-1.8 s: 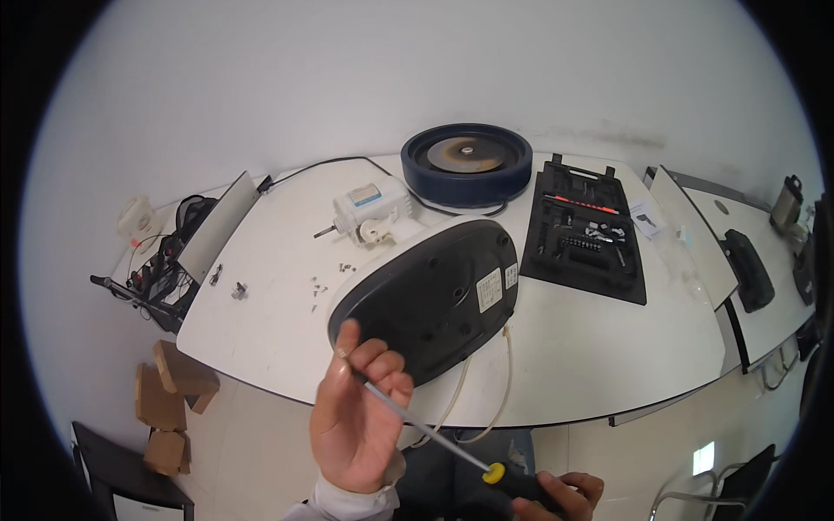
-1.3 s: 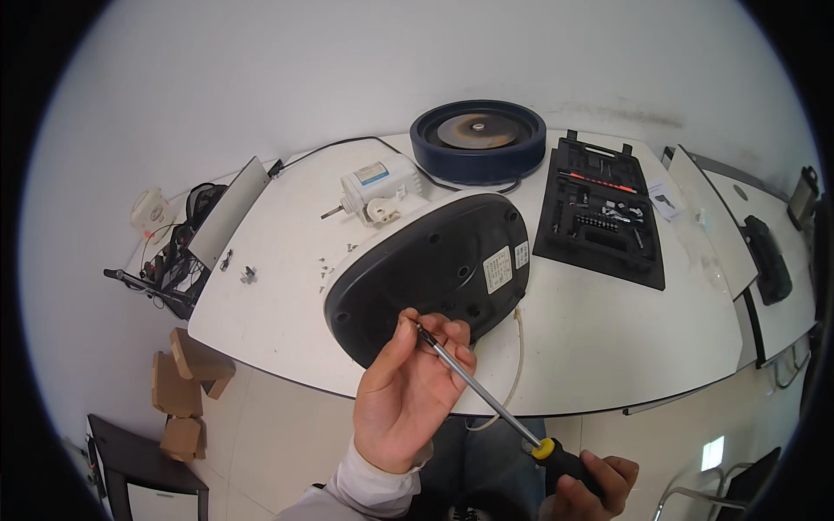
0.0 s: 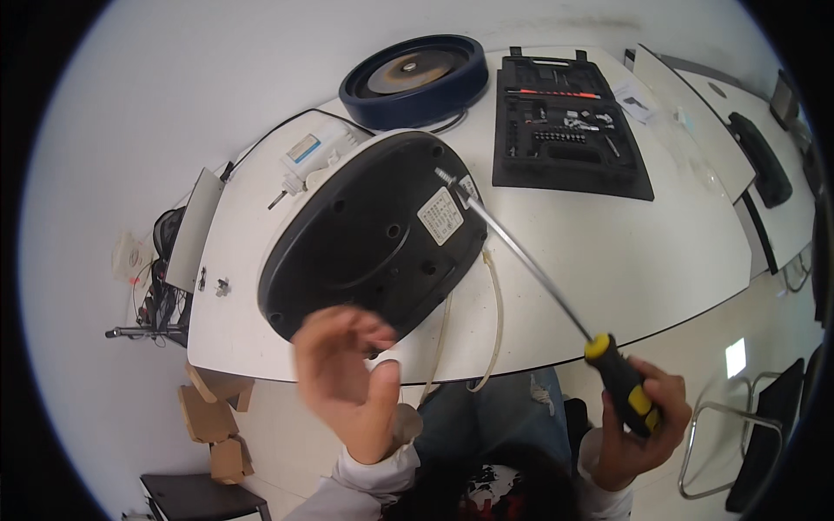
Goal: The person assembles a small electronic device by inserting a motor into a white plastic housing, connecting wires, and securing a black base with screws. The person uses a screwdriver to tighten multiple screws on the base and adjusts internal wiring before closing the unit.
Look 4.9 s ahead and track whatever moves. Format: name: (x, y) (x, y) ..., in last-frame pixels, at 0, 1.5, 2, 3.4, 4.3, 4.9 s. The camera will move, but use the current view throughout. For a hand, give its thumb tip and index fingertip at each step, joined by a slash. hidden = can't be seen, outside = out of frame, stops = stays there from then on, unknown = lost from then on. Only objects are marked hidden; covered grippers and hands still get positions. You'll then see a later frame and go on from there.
black and yellow screwdriver: (598, 348) (592, 237) (561, 228) (562, 219) (620, 240) (602, 220)
white fan body with black base: (371, 237) (390, 237) (382, 238) (380, 240) (439, 255) (416, 243)
small metal screw: (440, 173) (446, 150) hidden hidden hidden hidden
left hand: (382, 362)/(342, 306) (326, 253)/(295, 214) (313, 252)/(280, 217) (307, 254)/(274, 222) (396, 346)/(347, 305) (386, 332)/(337, 294)
right hand: (600, 391)/(652, 378) (626, 326)/(667, 264) (622, 333)/(661, 273) (635, 323)/(687, 247) (692, 308)/(698, 279) (652, 313)/(701, 235)

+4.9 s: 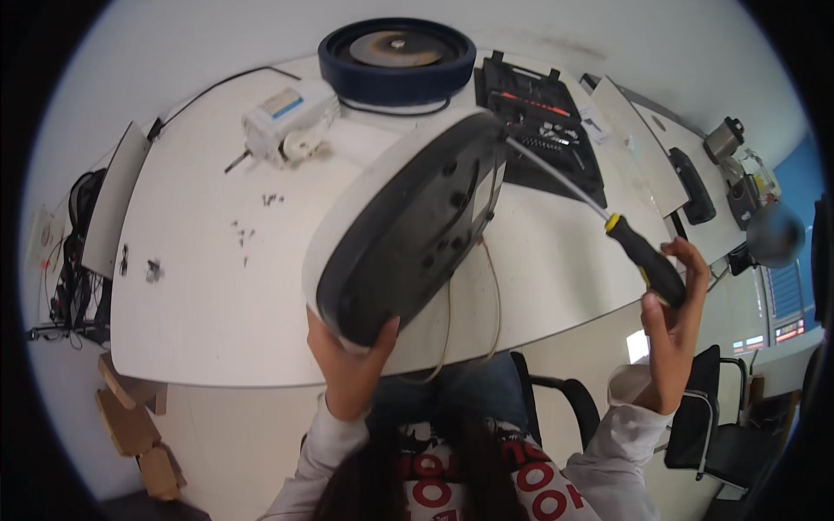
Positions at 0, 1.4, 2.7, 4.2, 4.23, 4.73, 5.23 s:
black and yellow screwdriver: (612, 224) (610, 196) (610, 203) (614, 194) (613, 196) (610, 200) (603, 201)
left hand: (394, 318)/(335, 278) (396, 306)/(360, 268) stops
right hand: (649, 291)/(681, 243) (658, 262)/(687, 215) (665, 276)/(690, 224) (663, 259)/(670, 238) (667, 257)/(667, 242) (657, 269)/(689, 222) (664, 260)/(682, 210)

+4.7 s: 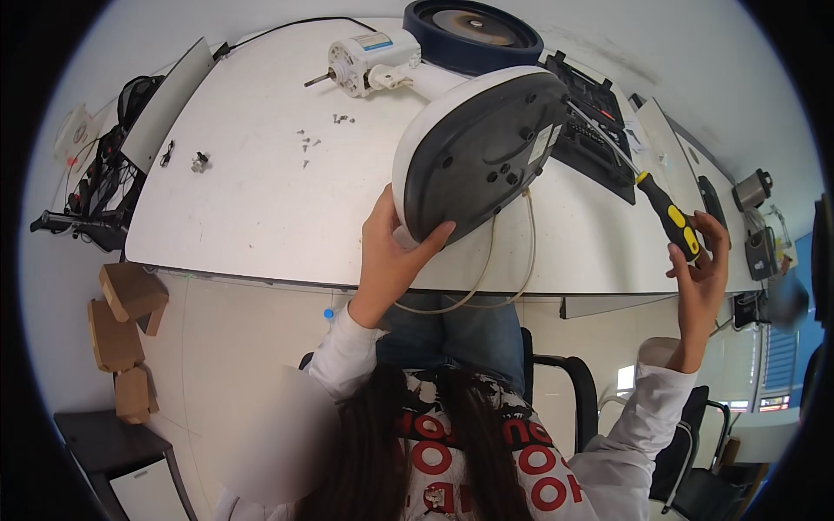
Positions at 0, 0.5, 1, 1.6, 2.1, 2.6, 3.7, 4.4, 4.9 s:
left hand: (448, 224)/(425, 183) (446, 223)/(425, 185) (447, 223)/(426, 185) (447, 221)/(426, 187) (446, 222)/(425, 187) (446, 221)/(424, 186) (380, 190)/(365, 149) (304, 164)/(301, 156) (304, 157)/(302, 157)
right hand: (674, 244)/(704, 209) (681, 230)/(699, 197) (672, 237)/(695, 200) (674, 235)/(697, 203) (682, 231)/(695, 210) (682, 226)/(682, 210) (664, 232)/(679, 212) (682, 229)/(679, 227) (673, 237)/(666, 214)

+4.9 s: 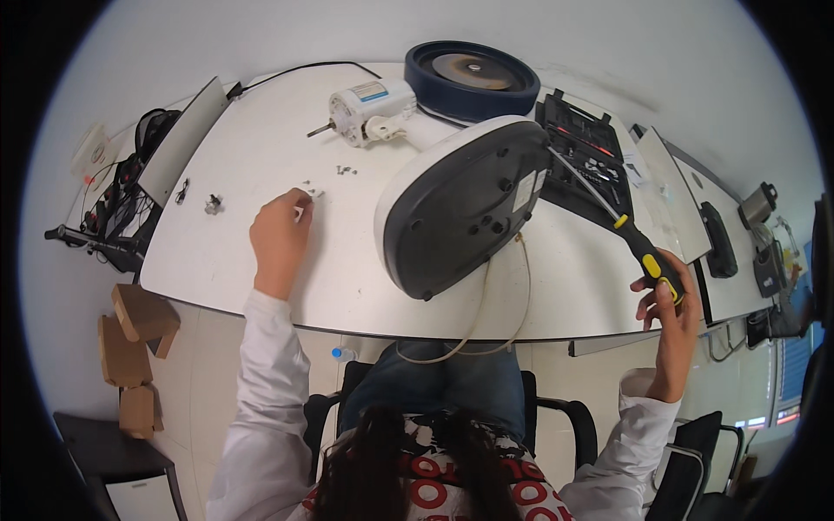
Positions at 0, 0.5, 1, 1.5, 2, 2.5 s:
black and yellow screwdriver: (622, 223) (637, 319) (627, 354) (612, 338) (600, 348) (590, 360)
small metal screw: (301, 208) (422, 298) (427, 313) (425, 311) (424, 316) (428, 329)
left hand: (308, 207)/(306, 206) (409, 306)/(407, 278) (431, 333)/(427, 302) (423, 328)/(415, 299) (423, 330)/(422, 310) (429, 341)/(425, 321)
right hand: (663, 275)/(657, 251) (697, 358)/(683, 311) (694, 383)/(670, 332) (682, 350)/(647, 318) (672, 370)/(643, 333) (655, 384)/(633, 341)

